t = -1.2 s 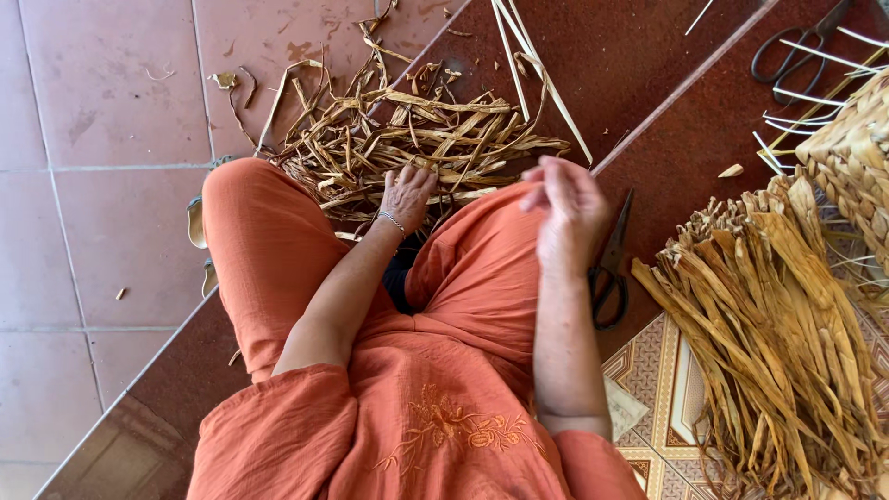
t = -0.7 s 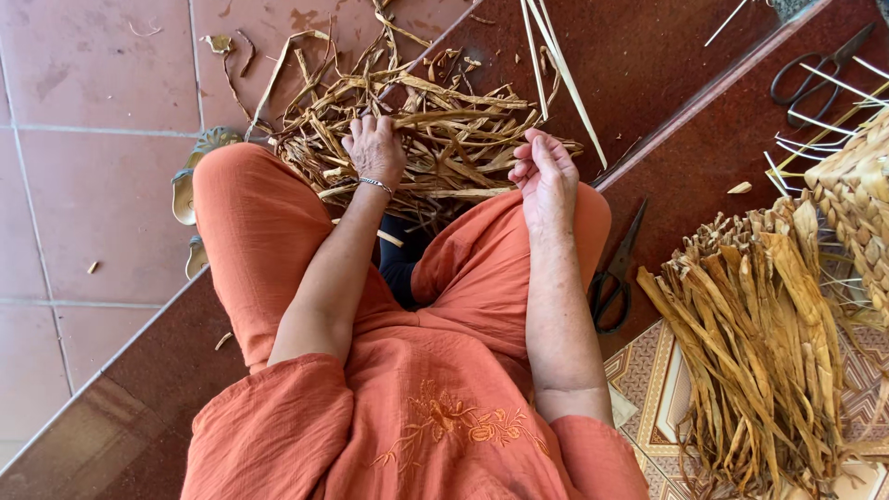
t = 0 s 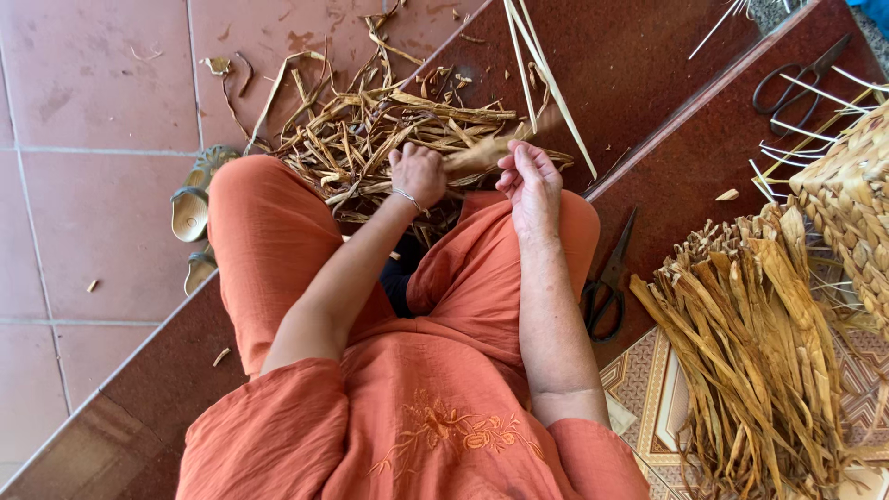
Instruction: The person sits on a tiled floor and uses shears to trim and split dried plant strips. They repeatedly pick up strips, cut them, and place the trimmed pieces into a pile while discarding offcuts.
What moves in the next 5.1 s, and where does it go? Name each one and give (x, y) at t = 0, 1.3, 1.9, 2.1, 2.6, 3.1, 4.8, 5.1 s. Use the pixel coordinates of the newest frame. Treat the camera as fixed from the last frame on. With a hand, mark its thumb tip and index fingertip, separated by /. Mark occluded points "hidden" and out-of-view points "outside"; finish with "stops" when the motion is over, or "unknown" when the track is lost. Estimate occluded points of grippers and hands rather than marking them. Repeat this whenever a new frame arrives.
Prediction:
bunch of dried plant strips: (472, 158) (478, 145) (482, 154) (484, 157) (463, 154) (469, 156) hidden (608, 118)
left hand: (444, 162)/(441, 163) (456, 149)/(461, 137) (460, 182)/(459, 166) (466, 177)/(470, 162) (484, 149)/(478, 121) (479, 147)/(481, 128) (369, 157)/(362, 147) (348, 93)/(354, 94)
right hand: (521, 141)/(512, 137) (534, 123)/(527, 119) (541, 118)/(542, 109) (527, 120)/(528, 113) (484, 142)/(489, 114) (485, 141)/(491, 116) unknown

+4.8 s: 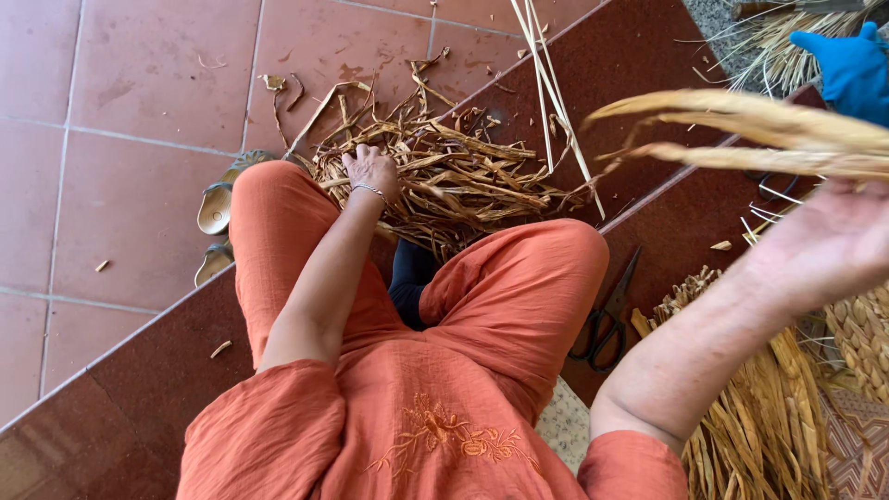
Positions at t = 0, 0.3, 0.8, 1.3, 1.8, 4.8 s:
bunch of dried plant strips: hidden (628, 159) (511, 166) (517, 165) (489, 181) outside
left hand: (400, 181)/(394, 172) (396, 121)/(399, 123) (431, 156)/(444, 148) (462, 184)/(465, 148) (480, 165)/(476, 159) (556, 48)/outside

